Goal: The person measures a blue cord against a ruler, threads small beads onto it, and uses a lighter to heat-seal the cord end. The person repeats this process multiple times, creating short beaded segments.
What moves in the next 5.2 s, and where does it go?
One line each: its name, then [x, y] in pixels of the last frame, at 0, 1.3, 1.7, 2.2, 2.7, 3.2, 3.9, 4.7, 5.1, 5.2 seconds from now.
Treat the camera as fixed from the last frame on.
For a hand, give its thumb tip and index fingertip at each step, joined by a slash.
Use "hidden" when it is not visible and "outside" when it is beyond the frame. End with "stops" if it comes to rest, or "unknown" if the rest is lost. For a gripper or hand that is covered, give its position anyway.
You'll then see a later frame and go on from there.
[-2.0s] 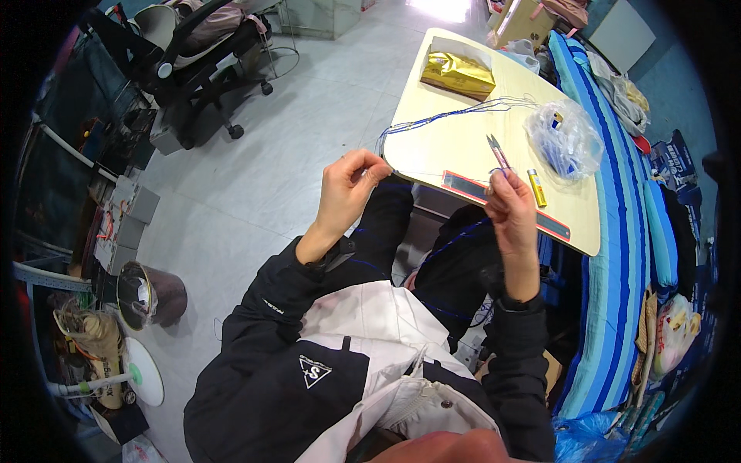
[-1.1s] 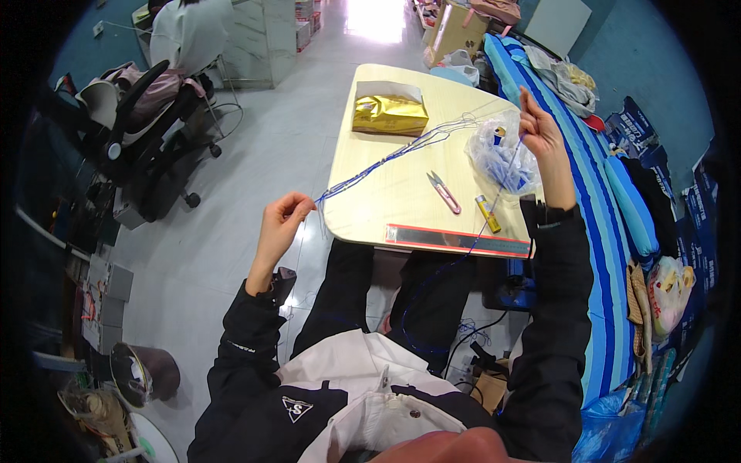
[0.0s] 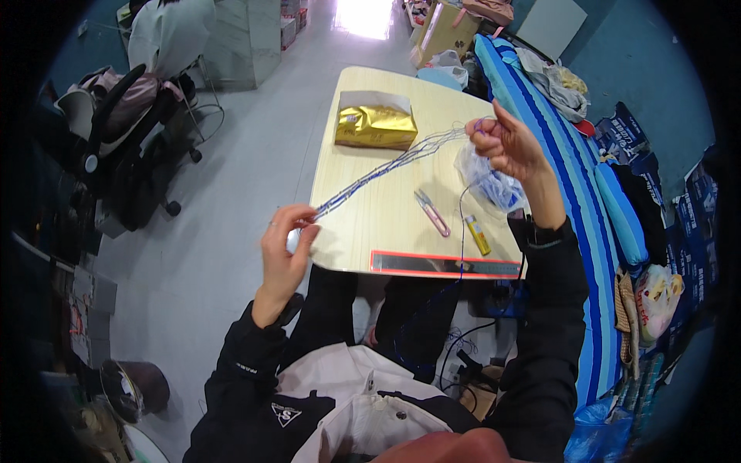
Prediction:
long blue beaded cord: [462, 249] [360, 298] [359, 315] [357, 314] [363, 306] [450, 287] [443, 300] [432, 311] stops
left hand: [313, 227]/[312, 214] [241, 280]/[231, 271] [196, 279]/[191, 279] [177, 284]/[175, 286] [207, 277]/[202, 279] [427, 301]/[427, 288] [431, 292]/[431, 292] [424, 309]/[424, 305] [411, 308]/[412, 306] [400, 303]/[401, 303]
right hand: [492, 100]/[464, 132] [475, 293]/[469, 311] [524, 292]/[502, 317] [495, 302]/[486, 318] [482, 297]/[481, 299] [475, 285]/[474, 287] [454, 301]/[443, 301] [439, 315]/[439, 310] [446, 318]/[448, 316] [456, 320]/[458, 318]

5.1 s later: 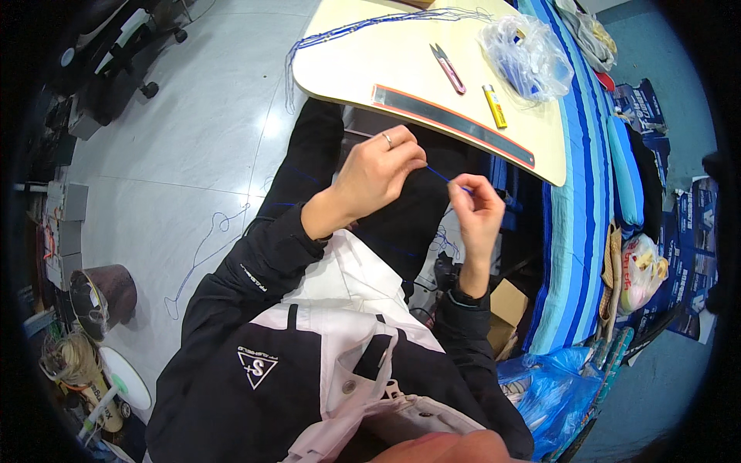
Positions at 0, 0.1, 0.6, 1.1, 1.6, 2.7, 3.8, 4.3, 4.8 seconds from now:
long blue beaded cord: [439, 174] [437, 172] [420, 167] [420, 136] [400, 140] [398, 145] [401, 147] [412, 189] [379, 146]
left hand: [413, 163]/[416, 158] [402, 152]/[403, 151] [403, 165]/[401, 163] [306, 136]/[309, 144] [271, 115]/[291, 146] [259, 114]/[279, 148] [244, 116]/[265, 150] [402, 199]/[412, 170] [171, 100]/[176, 92]
right hand: [451, 189]/[453, 187] [463, 193]/[465, 192] [441, 168]/[437, 178] [565, 158]/[556, 156] [561, 167]/[554, 166] [558, 168]/[551, 167] [552, 168]/[545, 170] [423, 179]/[415, 189] [526, 207]/[524, 219]

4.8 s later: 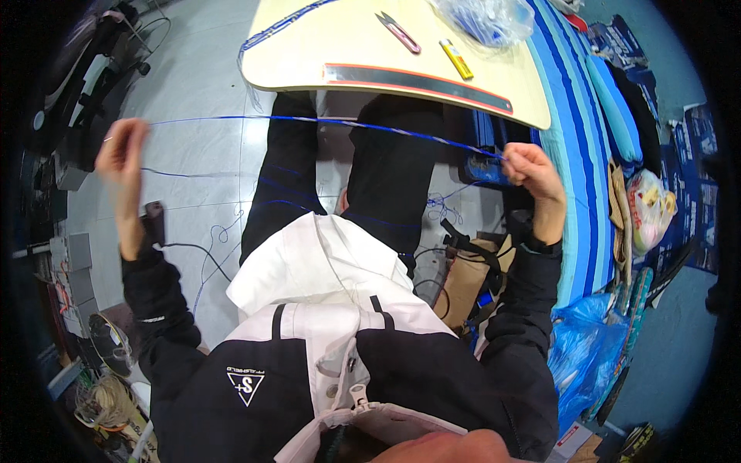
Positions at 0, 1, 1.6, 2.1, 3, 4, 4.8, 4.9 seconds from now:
long blue beaded cord: [336, 122] [360, 190] [424, 230] [417, 223] [138, 287] [438, 76] [308, 172] [256, 193]
left hand: [138, 130]/[141, 122] [30, 273]/[27, 267] [45, 294]/[43, 286] [39, 299]/[38, 290] unknown
right hand: [510, 154]/[510, 167] [615, 178]/[608, 181] [659, 184]/[651, 186] [638, 176]/[633, 183] [256, 215]/[249, 183] unknown

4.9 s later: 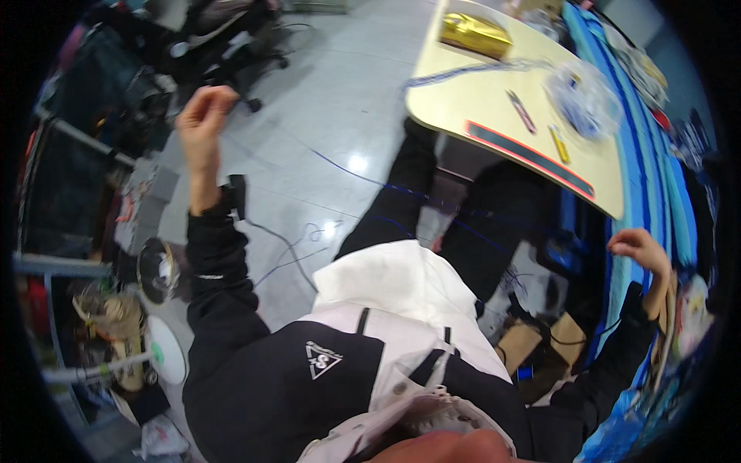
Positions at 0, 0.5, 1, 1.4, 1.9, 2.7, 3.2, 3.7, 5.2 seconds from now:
long blue beaded cord: [405, 191] [335, 118] [433, 144] [366, 207] [338, 58] [510, 169] [509, 170] [502, 155] [510, 154]
left hand: [221, 102]/[224, 97] [298, 109]/[296, 103] [151, 113]/[155, 111] [152, 103]/[150, 101] [299, 84]/[306, 87] [467, 151]/[467, 165] [464, 155]/[463, 165] [451, 133]/[451, 134] [454, 130]/[453, 127]
right hand: [615, 241]/[615, 240] [373, 136]/[367, 146] [613, 221]/[613, 236] [519, 219]/[515, 206] [373, 36]/[371, 61] [566, 174]/[564, 180] [560, 179]/[559, 184] [549, 176]/[552, 177] [558, 178]/[562, 179]

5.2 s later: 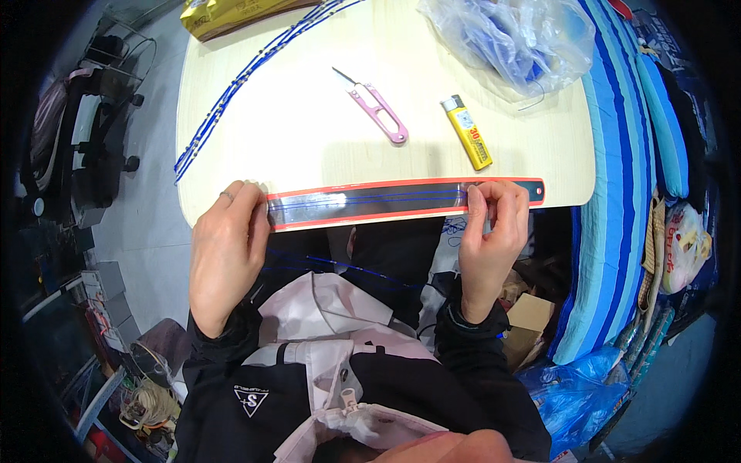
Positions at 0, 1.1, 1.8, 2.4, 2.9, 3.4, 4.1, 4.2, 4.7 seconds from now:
long blue beaded cord: [368, 203] [328, 270] [314, 334] [307, 331] [302, 299] [287, 300] [303, 321] [304, 329] [314, 345]
left hand: [261, 211]/[257, 207] [302, 275]/[306, 270] [294, 340]/[295, 332] [283, 322]/[283, 321] [302, 300]/[314, 299] [275, 304]/[284, 302] [279, 324]/[292, 322] [279, 329]/[293, 326] [283, 354]/[295, 352]
right hand: [476, 192]/[483, 194] [344, 269]/[348, 272] [340, 331]/[337, 336] [328, 343]/[328, 340] [344, 314]/[324, 309] [319, 323]/[316, 319] [326, 332]/[317, 326] [327, 341]/[314, 335] [329, 345]/[324, 343]

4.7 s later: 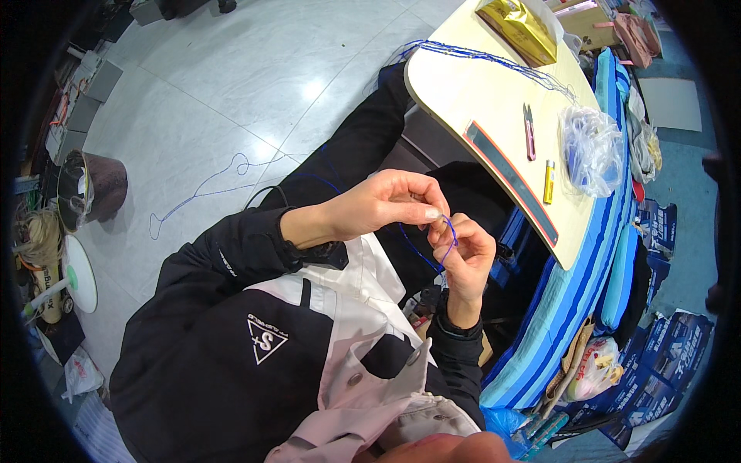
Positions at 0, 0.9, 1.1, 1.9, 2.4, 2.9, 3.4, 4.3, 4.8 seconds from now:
long blue beaded cord: [452, 229] [458, 225] [452, 229] [450, 223] [451, 217] [464, 203] [438, 242] [430, 198] [435, 208]
left hand: [436, 216]/[437, 224] [436, 221]/[438, 227] [444, 224]/[442, 232] [444, 213]/[441, 228] [443, 214]/[439, 227] [438, 207]/[437, 206] [434, 201]/[432, 199] [423, 195]/[422, 203] [417, 191]/[413, 199]
right hand: [434, 245]/[439, 239] [477, 225]/[469, 218] [500, 202]/[483, 195] [508, 197]/[485, 184] [505, 192]/[484, 180] [511, 210]/[492, 199] [415, 339]/[422, 342] [429, 229]/[432, 217] [469, 227]/[457, 228]

